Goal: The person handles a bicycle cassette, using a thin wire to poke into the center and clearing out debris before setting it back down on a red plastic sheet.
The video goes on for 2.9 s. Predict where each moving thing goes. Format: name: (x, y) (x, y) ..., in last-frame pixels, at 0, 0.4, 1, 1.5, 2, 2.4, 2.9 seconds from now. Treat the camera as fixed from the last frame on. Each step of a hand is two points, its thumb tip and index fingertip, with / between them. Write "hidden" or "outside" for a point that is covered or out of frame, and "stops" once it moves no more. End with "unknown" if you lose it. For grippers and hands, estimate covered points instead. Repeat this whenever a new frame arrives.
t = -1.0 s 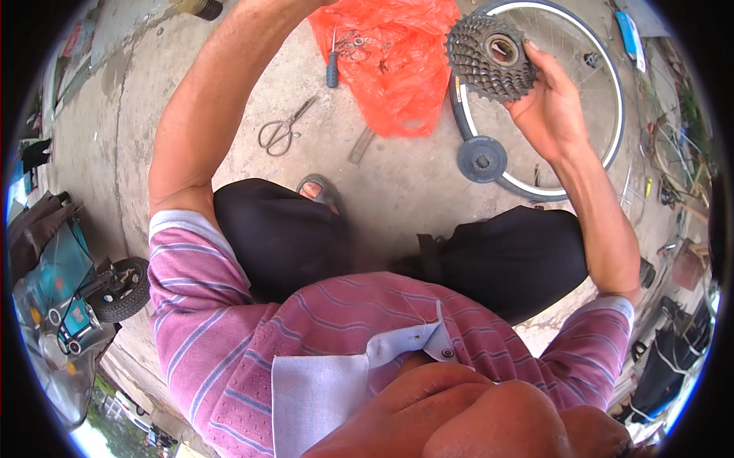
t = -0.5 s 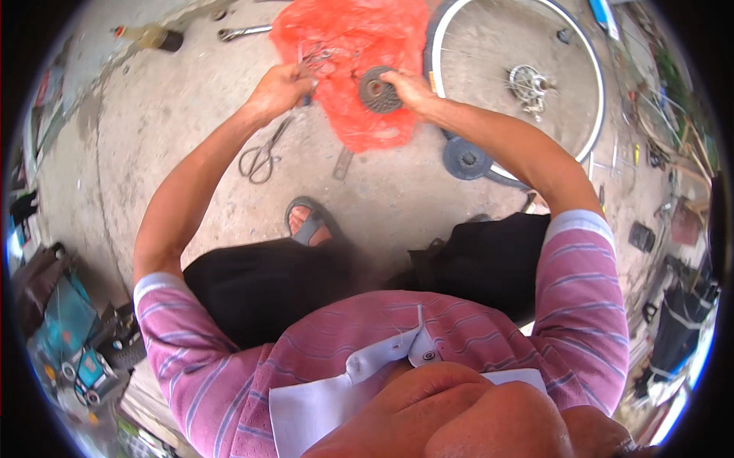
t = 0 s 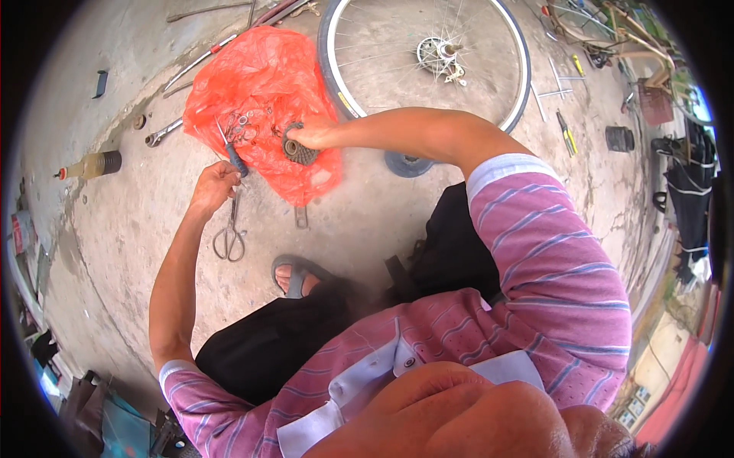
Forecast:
bicycle wheel with tire: (425, 60) (425, 60) (425, 60) (425, 60) (410, 55) (441, 25) outside
left hand: (238, 176)/(240, 176) (237, 174)/(238, 172) (249, 172)/(254, 168) (258, 159)/(260, 162) (247, 166)/(248, 167) (255, 162)/(255, 156) (222, 106)/(221, 104)
right hand: (288, 135)/(306, 136) (303, 128)/(319, 119) (538, 78)/(538, 77) (522, 78)/(509, 80) (525, 72)/(516, 74) (551, 21)/(543, 31) unknown

